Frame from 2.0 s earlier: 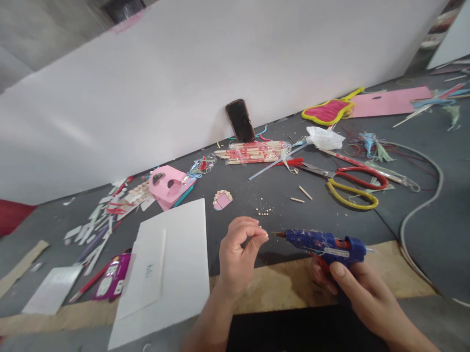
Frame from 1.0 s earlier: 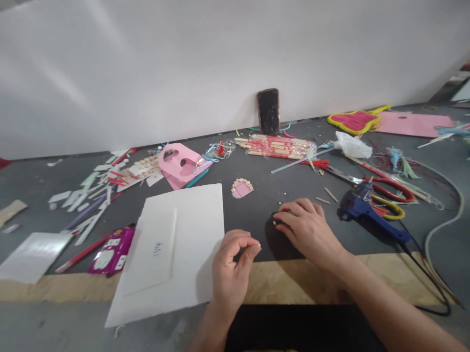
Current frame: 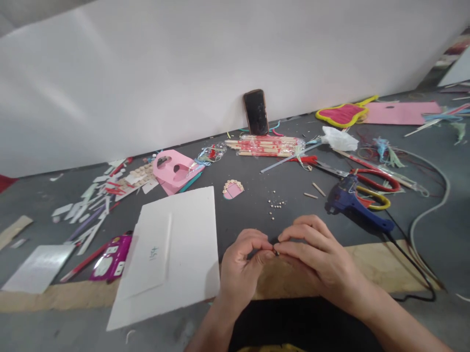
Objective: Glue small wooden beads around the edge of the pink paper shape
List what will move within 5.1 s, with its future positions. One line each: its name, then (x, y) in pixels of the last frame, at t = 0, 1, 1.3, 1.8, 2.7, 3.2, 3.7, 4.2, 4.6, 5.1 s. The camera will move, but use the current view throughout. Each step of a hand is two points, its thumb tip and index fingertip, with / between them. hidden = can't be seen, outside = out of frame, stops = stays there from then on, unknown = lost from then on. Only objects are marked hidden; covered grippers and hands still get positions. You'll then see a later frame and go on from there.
small cluster of wooden beads: (278, 253) (288, 255) (292, 255) (295, 255) (296, 254) (297, 256) stops
left hand: (272, 248)/(273, 252) (287, 250)/(284, 253) (288, 250)/(285, 252) (293, 251)/(293, 255) (293, 251)/(296, 255) (293, 253)/(297, 257) (293, 253)/(297, 256) (294, 255)/(296, 259) stops
right hand: (289, 249)/(274, 249) (301, 253)/(288, 251) (303, 252)/(290, 250) (303, 252)/(292, 250) (301, 254)/(293, 253) (302, 256)/(293, 256) stops

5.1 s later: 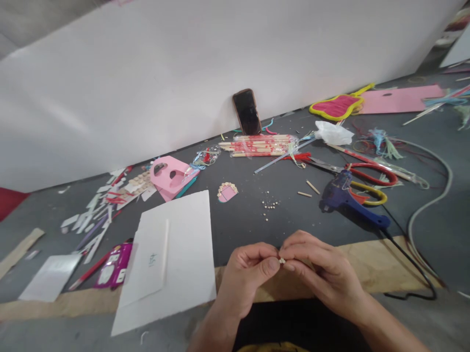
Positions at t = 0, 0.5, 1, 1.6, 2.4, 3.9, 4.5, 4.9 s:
small cluster of wooden beads: (282, 261) (283, 260) (282, 259) (281, 257) (281, 259) (285, 233) (280, 233) (277, 233)
left hand: (280, 258)/(283, 263) (280, 257)/(283, 263) (279, 257)/(281, 265) (278, 256)/(280, 263) (279, 256)/(282, 262) (257, 237)/(263, 232) (282, 241)/(297, 237) (286, 241)/(293, 239)
right hand: (288, 262)/(280, 262) (288, 262)/(280, 260) (288, 260)/(279, 261) (288, 260)/(280, 255) (287, 259)/(278, 260) (292, 233)/(285, 229) (299, 238)/(288, 220) (304, 238)/(294, 220)

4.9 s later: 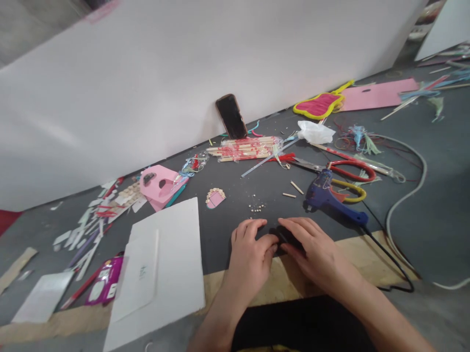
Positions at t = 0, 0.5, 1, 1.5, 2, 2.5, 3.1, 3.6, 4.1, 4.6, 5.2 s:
small cluster of wooden beads: (264, 236) (259, 236) (256, 231) (270, 238) (267, 238) (262, 239) (267, 239) (270, 237) (270, 237) (262, 229) (253, 220)
left hand: (271, 243)/(278, 240) (253, 236)/(258, 234) (251, 231)/(252, 224) (262, 237)/(264, 238) (259, 236)/(262, 238) (255, 238)/(258, 240) (250, 242)/(257, 242) (250, 241)/(256, 240) (275, 238)/(274, 224) (267, 233)/(269, 233) (245, 208)/(247, 210)
right hand: (287, 239)/(277, 221) (337, 219)/(324, 208) (324, 230)/(314, 220) (272, 237)/(265, 241) (269, 235)/(266, 237) (271, 240)/(261, 241) (272, 238)/(266, 245) (280, 235)/(269, 233) (291, 227)/(278, 222) (355, 213)/(348, 202) (343, 217)/(342, 199)

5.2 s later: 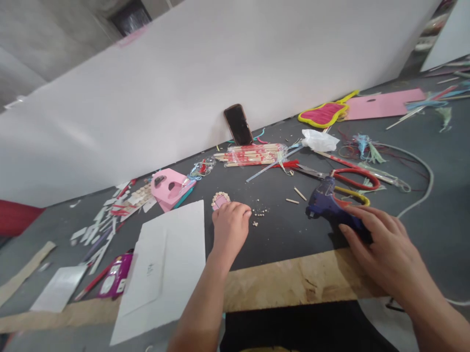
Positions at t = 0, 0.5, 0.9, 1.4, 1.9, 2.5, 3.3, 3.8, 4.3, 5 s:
blue hot glue gun: (329, 204) (329, 205) (330, 205) (329, 203) (339, 226) (295, 256) (293, 258) (293, 258) (293, 258) (313, 242)
small wooden bead: hidden hidden hidden (237, 229) (241, 241) (246, 240) (245, 235) (245, 236) (244, 236) (239, 236)
left hand: (248, 212)/(250, 214) (245, 225)/(248, 217) (249, 219)/(251, 221) (240, 229)/(241, 232) (237, 234)/(239, 238) (242, 231)/(243, 237) (244, 233)/(245, 237) (243, 233)/(245, 239) (243, 233)/(244, 239) (238, 233)/(238, 243)
right hand: (345, 224)/(344, 206) (346, 224)/(345, 208) (341, 225)/(340, 209) (339, 214)/(340, 197) (316, 243)/(310, 230) (279, 271)/(279, 273) (278, 271)/(278, 269) (277, 270)/(279, 270) (278, 270)/(280, 270) (295, 251)/(297, 247)

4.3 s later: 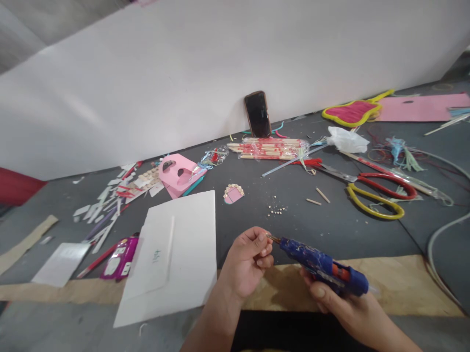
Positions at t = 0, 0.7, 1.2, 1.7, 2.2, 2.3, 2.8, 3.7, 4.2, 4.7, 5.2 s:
blue hot glue gun: (323, 266) (349, 252) (349, 209) (353, 215) stops
small cluster of wooden beads: (272, 217) (272, 217) (272, 217) (272, 239) (272, 243) (271, 245) (272, 247) (273, 249) (275, 250) stops
small wooden bead: (268, 236) (262, 235) (258, 236) (256, 237) (262, 242) (264, 244) (270, 246) hidden hidden hidden hidden
left hand: (269, 232)/(266, 239) (263, 232)/(259, 242) (259, 234)/(256, 243) (257, 235)/(255, 243) (262, 239)/(259, 247) (265, 241)/(262, 249) (271, 243)/(268, 252) (273, 246)/(272, 253) (274, 246)/(271, 256) stops
right hand: (308, 277)/(303, 275) (328, 259)/(323, 253) (332, 231)/(334, 220) (275, 239)/(278, 242) (275, 245)/(273, 247) (276, 248)/(275, 250) (278, 250)/(275, 250) (279, 250)/(275, 251) stops

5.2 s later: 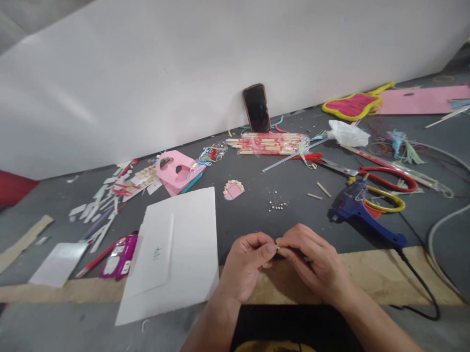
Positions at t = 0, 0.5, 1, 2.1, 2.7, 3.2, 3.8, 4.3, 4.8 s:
small cluster of wooden beads: (278, 247) (278, 247) (277, 244) (277, 245) (277, 246) (277, 246) (277, 247) (278, 243) (271, 237)
left hand: (278, 242)/(275, 254) (278, 243)/(276, 254) (276, 242)/(276, 251) (275, 243)/(276, 250) (275, 244)/(278, 253) (275, 243)/(278, 253) (275, 243)/(278, 254) (262, 236)/(269, 241) (253, 242)/(258, 239)
right hand: (283, 246)/(277, 249) (284, 247)/(277, 248) (283, 247)/(275, 243) (283, 246)/(277, 247) (283, 247)/(276, 248) (283, 247)/(276, 248) (283, 247)/(276, 248) (283, 244)/(277, 245) (275, 239)/(272, 237)

